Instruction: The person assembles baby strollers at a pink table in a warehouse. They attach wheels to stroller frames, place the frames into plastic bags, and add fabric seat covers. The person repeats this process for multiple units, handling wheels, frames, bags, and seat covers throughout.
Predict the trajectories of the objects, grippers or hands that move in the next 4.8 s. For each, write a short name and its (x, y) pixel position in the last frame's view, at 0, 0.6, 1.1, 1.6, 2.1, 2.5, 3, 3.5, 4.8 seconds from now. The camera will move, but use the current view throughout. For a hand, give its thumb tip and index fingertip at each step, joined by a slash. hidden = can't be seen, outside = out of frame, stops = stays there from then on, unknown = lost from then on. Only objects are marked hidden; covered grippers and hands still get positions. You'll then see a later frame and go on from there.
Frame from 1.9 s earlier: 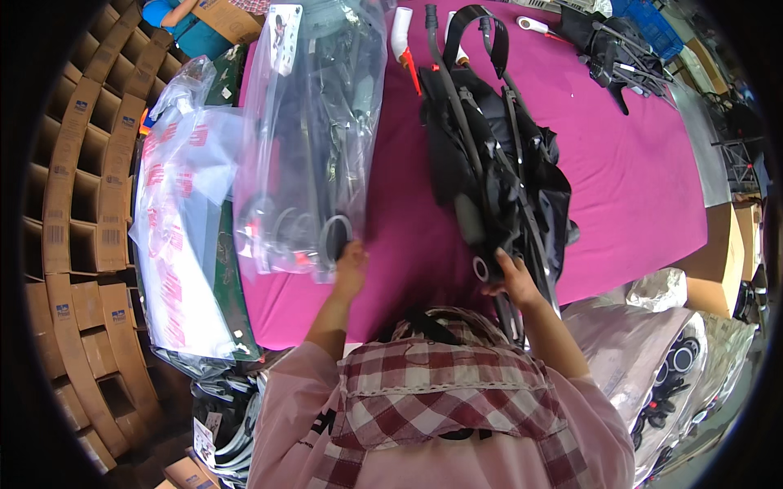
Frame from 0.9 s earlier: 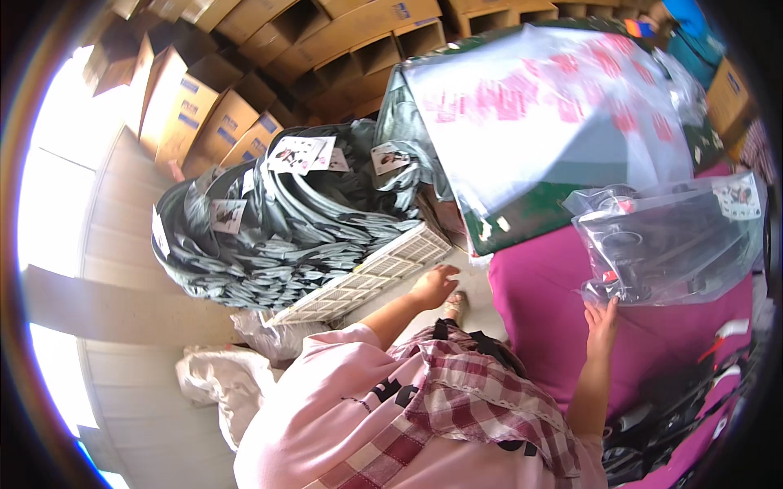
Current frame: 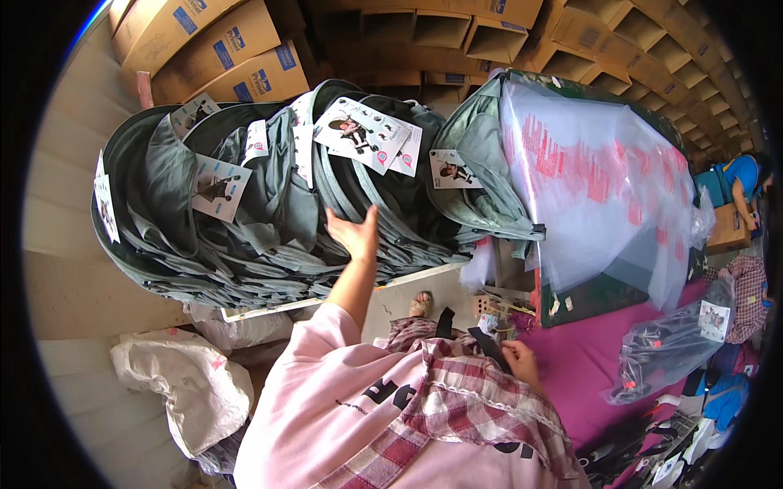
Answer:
gray-green fabric canopy with tag: (361, 177) (383, 174) (714, 316) (628, 368) (618, 375) (668, 383) (651, 450) (639, 475) (645, 454)
left hand: (373, 209)/(328, 208) (411, 235)/(406, 220) (651, 375)/(676, 358) (567, 413)/(571, 415) (552, 401)/(564, 399) (596, 363)/(623, 327) (640, 386)/(658, 352) (660, 444)/(679, 413) (602, 421)/(609, 417)
right hand: (504, 349)/(505, 343) (523, 377)/(522, 373) (607, 374)/(599, 366) (599, 448)/(586, 427) (610, 424)/(610, 424) (656, 430)/(664, 431) outside outside outside

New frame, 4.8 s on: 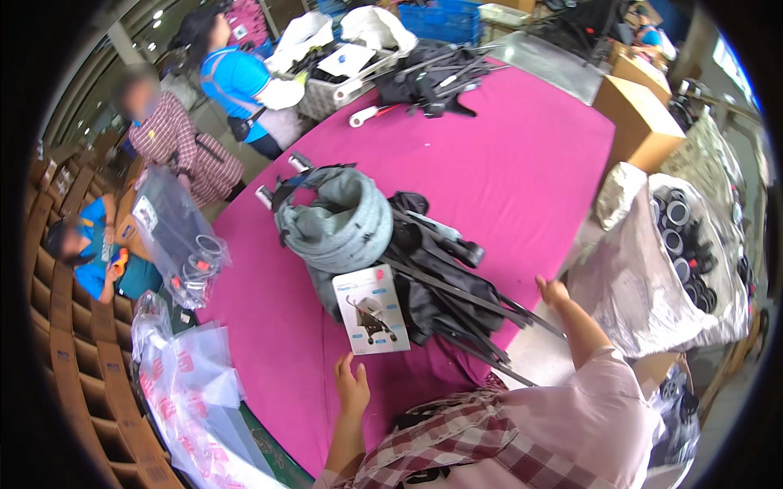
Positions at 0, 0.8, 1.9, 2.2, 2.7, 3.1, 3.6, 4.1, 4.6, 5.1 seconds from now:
black folded stroller frame: (410, 269) (442, 289) (419, 278) (419, 278) (419, 278) (419, 278) (419, 278) (419, 278) (419, 278) (389, 253)
black wheel set with red brake: hidden hidden hidden hidden hidden (621, 283) (629, 278) (638, 253) (519, 331) (476, 313)
left hand: (361, 367)/(352, 354) (547, 335)/(550, 322) (527, 340)/(520, 337) (527, 353)/(523, 350) (531, 346)/(525, 345) (533, 345)/(528, 343) (536, 351)/(533, 350) (529, 376)/(533, 363) (523, 398)/(497, 378) (472, 366)/(440, 353)
right hand: (532, 282)/(535, 288) (544, 325)/(539, 319) (627, 297)/(627, 294) (615, 305)/(613, 302) (632, 305)/(637, 302) (620, 277)/(617, 280) (621, 278)/(619, 282) (647, 263)/(652, 251) (528, 346)/(537, 315) (491, 338)/(493, 310)

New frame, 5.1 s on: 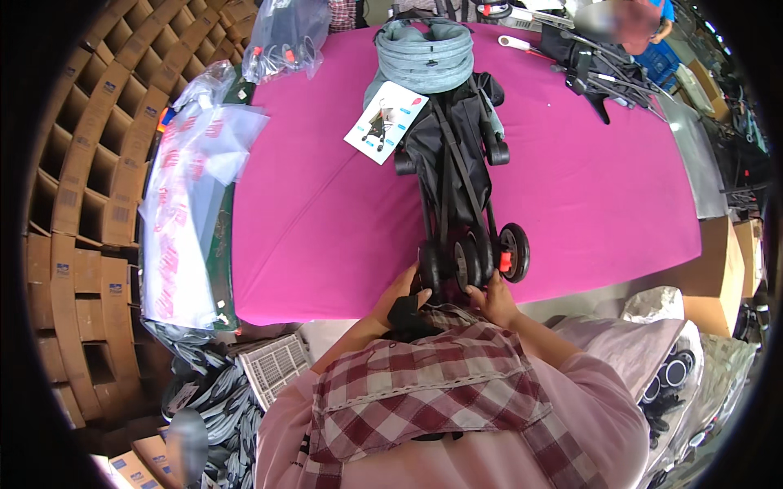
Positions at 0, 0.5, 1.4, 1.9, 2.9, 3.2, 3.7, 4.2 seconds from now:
black folded stroller frame: (450, 144) (449, 150) (398, 133) (396, 130) (404, 134) (391, 134) stops
black wheel set with red brake: (475, 260) (477, 276) (397, 263) (404, 254) (398, 255) stops
clear plastic bag with red print: (186, 208) (186, 208) (186, 208) (186, 208) (211, 222) (209, 231) (251, 277) (261, 279)
left hand: (429, 293)/(416, 259) (438, 308)/(416, 271) (359, 276)/(338, 264) (361, 271)/(348, 243) (243, 256)/(246, 250) (238, 289)/(228, 281) (271, 395)/(259, 391) (314, 280)/(307, 262)
right hand: (466, 291)/(490, 272) (476, 304)/(493, 292) (434, 281)/(441, 263) (387, 266)/(391, 229) (389, 241)/(397, 219) (333, 210)/(325, 189) (295, 288)/(285, 280) (335, 300)/(329, 293)

